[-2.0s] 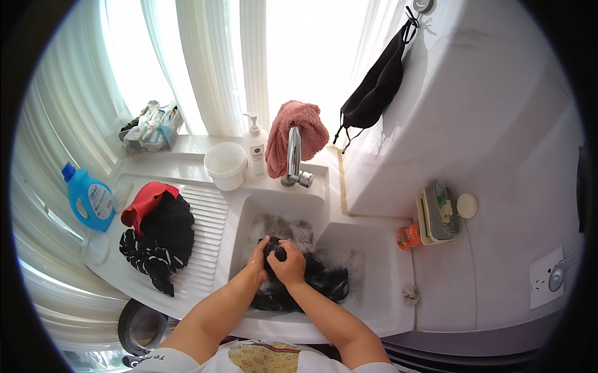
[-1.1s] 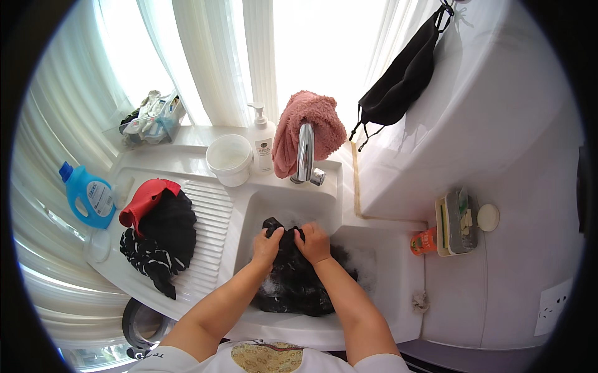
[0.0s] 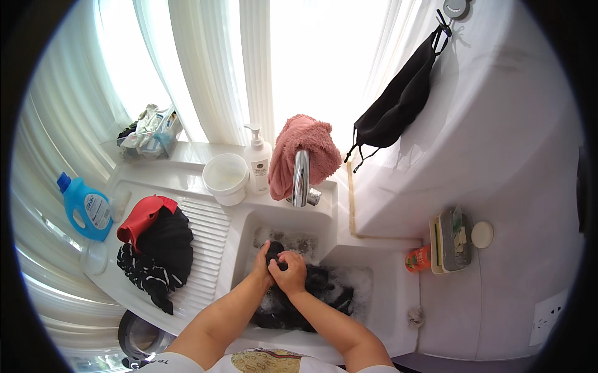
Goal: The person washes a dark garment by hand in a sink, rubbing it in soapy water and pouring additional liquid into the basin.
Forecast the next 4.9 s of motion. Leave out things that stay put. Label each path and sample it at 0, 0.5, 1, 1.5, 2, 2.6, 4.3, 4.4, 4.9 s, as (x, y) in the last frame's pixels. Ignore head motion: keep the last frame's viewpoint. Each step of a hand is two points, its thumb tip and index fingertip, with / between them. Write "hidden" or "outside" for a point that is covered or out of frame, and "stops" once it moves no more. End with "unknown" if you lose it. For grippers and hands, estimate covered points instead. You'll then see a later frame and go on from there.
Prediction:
wet black garment: (295, 298) (293, 298) (292, 313) (296, 297) (303, 294) (289, 290) (289, 288) (289, 289) (288, 295)
left hand: (271, 243)/(279, 249) (277, 253)/(281, 259) (278, 273)/(277, 263) (273, 251)/(280, 255) (266, 255)/(274, 259) (268, 241)/(261, 242) (267, 245)/(261, 242) (267, 247)/(260, 242) (276, 240)/(273, 239)
right hand: (272, 260)/(281, 259) (292, 253)/(296, 259) (293, 276)/(290, 263) (272, 278)/(271, 263) (263, 275)/(269, 271) (291, 245)/(300, 233) (296, 250)/(302, 240) (293, 255)/(297, 242) (288, 257)/(294, 242)

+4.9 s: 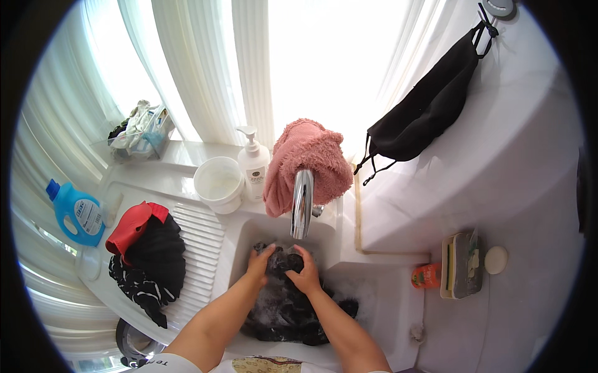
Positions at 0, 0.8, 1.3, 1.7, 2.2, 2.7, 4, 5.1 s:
wet black garment: (286, 306) (302, 316) (293, 314) (289, 311) (296, 316) (290, 304) (302, 309) (298, 319)
left hand: (274, 248)/(272, 245) (279, 263)/(281, 267) (272, 276)/(271, 270) (264, 246)/(264, 244) (287, 255)/(293, 261) (276, 261)/(264, 246) (273, 261)/(277, 268) (275, 255)/(289, 260)
right hand: (287, 268)/(293, 251) (282, 269)/(286, 275) (290, 281)/(289, 266) (292, 266)/(298, 245) (291, 268)/(301, 263) (288, 269)/(296, 252) (276, 270)/(282, 278) (281, 274)/(290, 265)

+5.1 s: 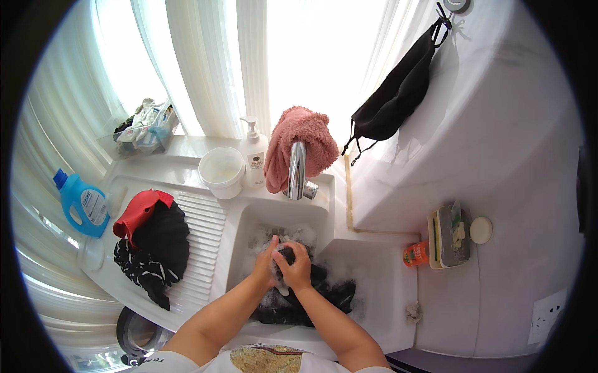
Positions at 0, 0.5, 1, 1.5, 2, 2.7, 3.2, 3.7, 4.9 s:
wet black garment: (295, 298) (288, 294) (298, 288) (314, 294) (308, 286) (289, 267) (283, 295) (292, 287) (286, 286)
left hand: (272, 236)/(285, 242) (274, 240)/(275, 247) (274, 300)/(269, 281) (306, 293)/(300, 263) (301, 290)/(302, 261) (263, 222)/(262, 212) (279, 255)/(275, 247) (275, 233)/(277, 234) (267, 250)/(266, 251)
right hand: (278, 254)/(286, 245) (290, 246)/(295, 240) (330, 299)/(327, 285) (361, 275)/(362, 266) (330, 279)/(321, 271) (324, 225)/(322, 225) (293, 251)/(297, 255) (271, 252)/(278, 258) (308, 258)/(314, 269)

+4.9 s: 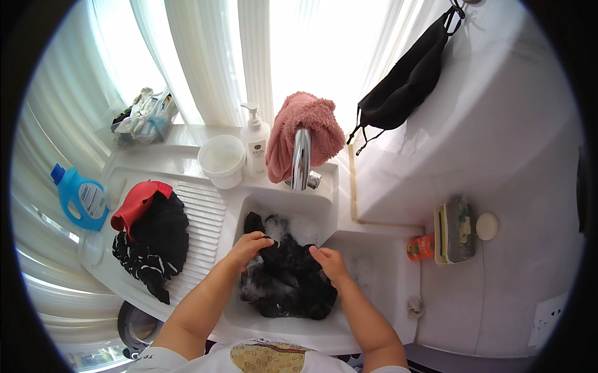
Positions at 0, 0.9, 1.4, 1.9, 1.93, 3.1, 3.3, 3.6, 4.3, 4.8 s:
left hand: (269, 240)/(268, 242) (248, 240)/(243, 232) (249, 242)/(251, 243) (284, 241)/(279, 218) (285, 245)/(285, 222) (278, 238)/(283, 248) (277, 239)/(286, 247) (280, 229)/(285, 235) (277, 225)/(276, 223) (277, 239)/(284, 245)
right hand: (311, 249)/(317, 260) (330, 246)/(336, 253) (336, 237)/(337, 245) (295, 240)/(304, 222) (296, 243)/(304, 226) (291, 239)/(293, 248) (287, 239)/(290, 248) (292, 229)/(295, 237) (294, 235)/(301, 228) (281, 239)/(284, 245)

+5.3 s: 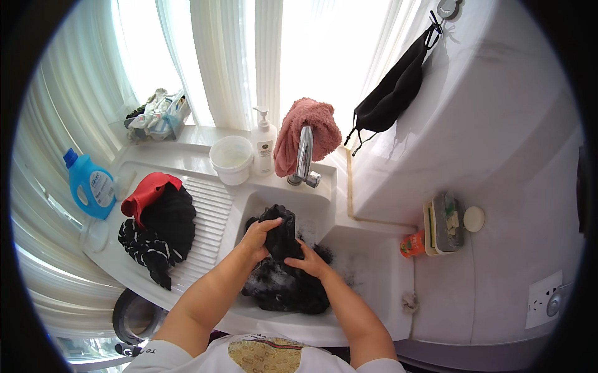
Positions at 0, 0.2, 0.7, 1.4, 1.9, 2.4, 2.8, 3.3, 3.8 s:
wet black garment: (286, 267) (290, 265) (289, 281) (284, 267) (285, 264) (289, 297) (283, 266) (287, 275) (289, 276)
left hand: (280, 220)/(285, 219) (273, 204)/(272, 202) (274, 251)/(282, 233) (256, 222)/(266, 224) (271, 228)/(262, 222) (271, 252)/(270, 245) (263, 221)/(280, 224) (274, 232)/(283, 233) (271, 231)/(281, 238)
right hand: (292, 257)/(298, 239) (302, 268)/(309, 253) (294, 253)/(298, 232) (290, 246)/(301, 231) (304, 236)/(313, 222) (295, 251)/(295, 238) (287, 238)/(291, 224) (278, 238)/(285, 238) (275, 237)/(281, 237)

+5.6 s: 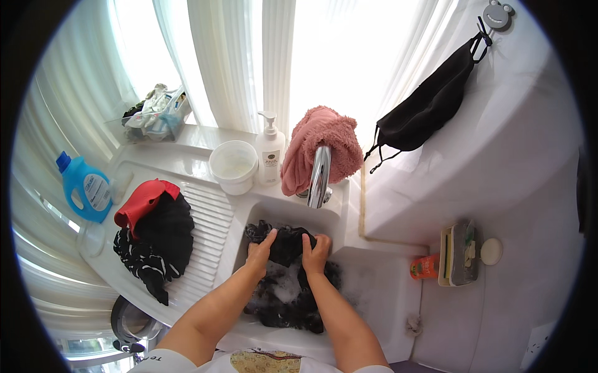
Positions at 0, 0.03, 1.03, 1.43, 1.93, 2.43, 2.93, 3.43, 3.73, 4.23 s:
wet black garment: (292, 282) (291, 281) (294, 292) (298, 296) (291, 285) (288, 298) (292, 289) (296, 292) (290, 282) (287, 293)
left hand: (277, 238)/(274, 241) (277, 237)/(269, 240) (275, 245)/(282, 251) (273, 251)/(282, 259) (278, 240)/(280, 243) (283, 248)/(267, 247) (281, 251)/(289, 254) (273, 260)/(282, 262) (273, 232)/(268, 232) (277, 244)/(276, 247)
right hand: (302, 238)/(311, 240) (301, 239)/(311, 240) (280, 260)/(287, 261) (262, 278)/(273, 278) (296, 238)/(305, 241) (288, 252)/(294, 250) (282, 259)/(289, 257) (266, 276)/(275, 274) (300, 243)/(312, 244) (284, 254)/(292, 249)

